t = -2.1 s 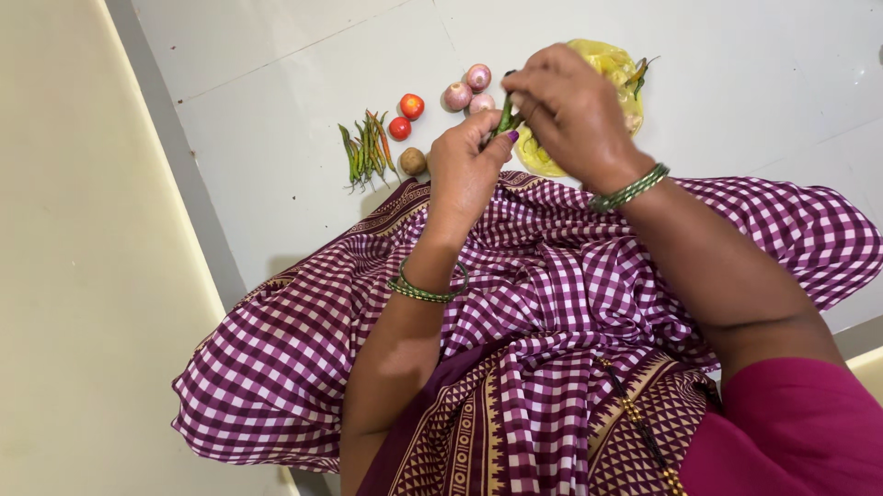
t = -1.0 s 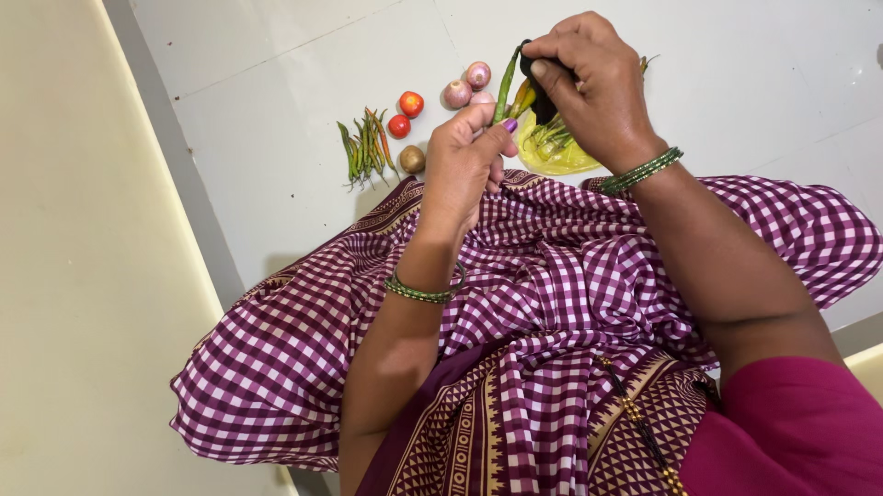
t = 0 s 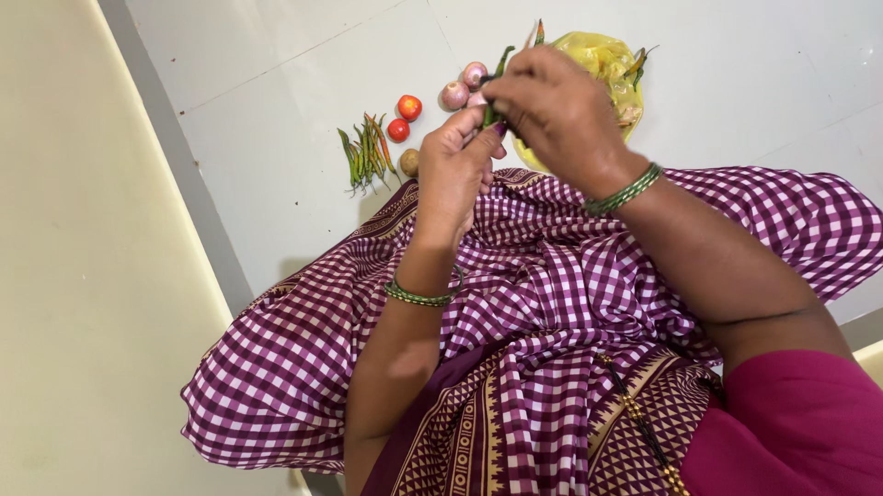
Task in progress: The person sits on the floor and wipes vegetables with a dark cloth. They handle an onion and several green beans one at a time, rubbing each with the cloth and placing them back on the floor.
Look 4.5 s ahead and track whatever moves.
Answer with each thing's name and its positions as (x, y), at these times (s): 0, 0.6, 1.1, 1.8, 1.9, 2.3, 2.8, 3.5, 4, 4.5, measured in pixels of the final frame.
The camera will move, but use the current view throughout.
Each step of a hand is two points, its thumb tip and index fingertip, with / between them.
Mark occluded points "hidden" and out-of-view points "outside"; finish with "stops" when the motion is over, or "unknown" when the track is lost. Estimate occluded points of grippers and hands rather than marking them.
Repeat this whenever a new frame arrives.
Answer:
small bunch of green chili pods: (495, 94) (498, 109) (489, 121) (497, 107) (504, 101) (495, 74) (503, 73) (503, 76) (502, 72) (497, 111)
dark cloth: (491, 83) (499, 78) (482, 91) (502, 73) (530, 88) (477, 91) (478, 98) (483, 96) (478, 95) (512, 100)
right hand: (494, 99)/(489, 85) (505, 86)/(504, 78) (488, 114)/(485, 100) (510, 86)/(510, 75) (533, 67)/(525, 54) (489, 116)/(480, 99) (489, 124)/(482, 106) (494, 119)/(488, 98) (487, 126)/(480, 107) (507, 91)/(502, 77)

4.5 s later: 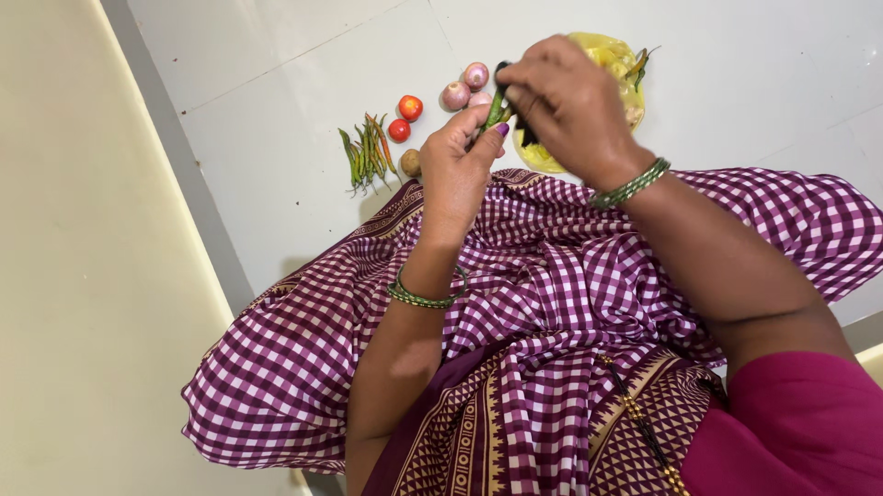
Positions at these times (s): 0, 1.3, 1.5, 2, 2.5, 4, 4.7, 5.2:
small bunch of green chili pods: (498, 107) (493, 81) (490, 98) (495, 73) (491, 66) (492, 95) (488, 69) (490, 96)
dark cloth: (513, 96) (491, 103) (505, 97) (490, 95) (483, 97) (513, 95) (488, 108) (508, 97)
left hand: (501, 127)/(505, 111) (493, 120)/(499, 100) (491, 124)/(502, 114) (485, 122)/(496, 112) (475, 117)/(488, 108) (487, 119)/(501, 121) (475, 118)/(487, 116) (485, 118)/(498, 125)
right hand: (508, 87)/(503, 74) (496, 110)/(489, 89) (501, 90)/(494, 76) (495, 103)/(493, 90) (494, 112)/(480, 93) (514, 84)/(506, 66) (493, 103)/(482, 84) (512, 88)/(501, 68)

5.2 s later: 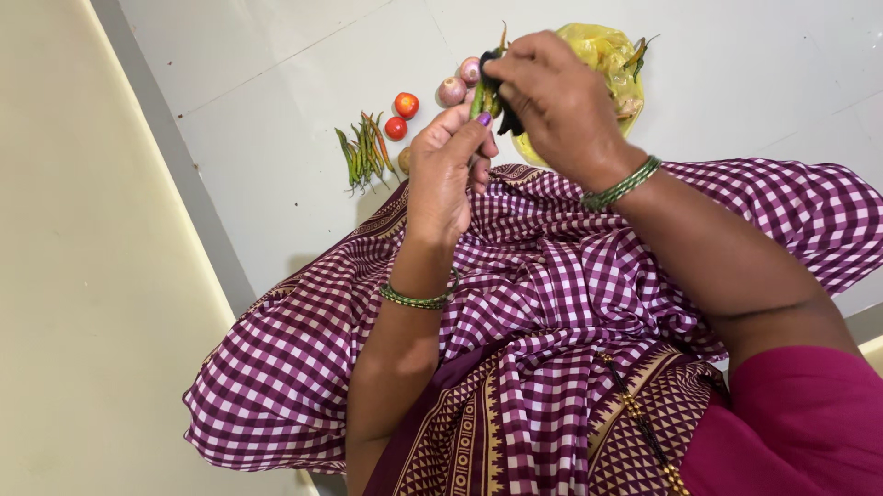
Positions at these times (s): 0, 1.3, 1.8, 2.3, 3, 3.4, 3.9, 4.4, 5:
small bunch of green chili pods: (484, 94) (501, 70) (487, 121) (494, 122) (416, 55) (321, 123) (348, 143) (348, 141) (329, 135)
dark cloth: (502, 94) (469, 98) (475, 92) (488, 100) (533, 78) (536, 81) (548, 88) (593, 70) (588, 158)
yellow plastic bag of vegetables: (599, 80) (599, 80) (599, 80) (599, 80) (599, 80) (599, 80) (599, 80) (575, 88) (568, 94)
left hand: (480, 116)/(493, 123) (490, 129)/(490, 124) (491, 129)/(487, 127) (492, 132)/(489, 126) (406, 91)/(406, 86) (323, 138)/(325, 142) (354, 152)/(349, 158) (351, 155)/(352, 152) (351, 140)/(351, 136)
right hand: (506, 85)/(494, 65) (489, 120)/(478, 108) (493, 121)/(483, 107) (501, 109)/(485, 93) (536, 64)/(530, 59) (539, 69)/(531, 63) (551, 75)/(542, 65) (581, 32)/(581, 31) (590, 119)/(587, 117)

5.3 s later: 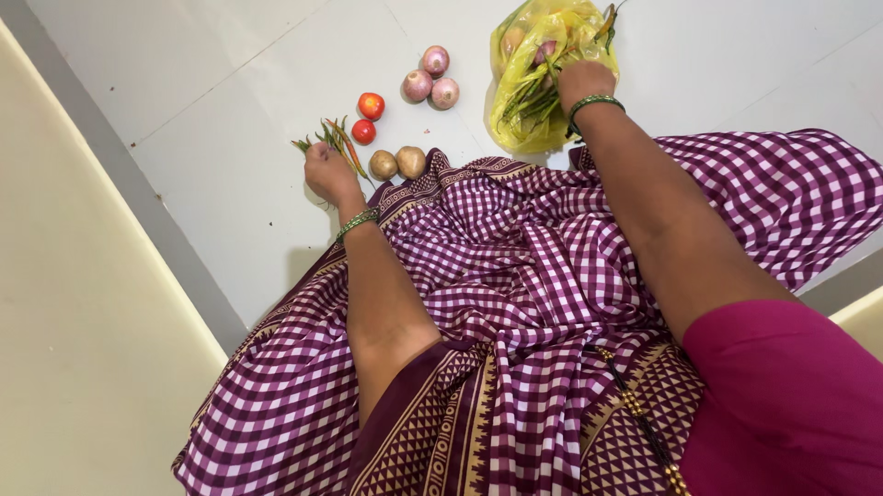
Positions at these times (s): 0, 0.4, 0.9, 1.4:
dark cloth: (571, 132) (570, 137) (570, 140) (567, 152)
left hand: (327, 148)/(324, 143) (328, 142)/(327, 141) (328, 136)/(328, 132) outside
right hand: (574, 87)/(572, 86) (563, 116)/(565, 97) (562, 124)/(568, 102) (561, 134)/(561, 121)

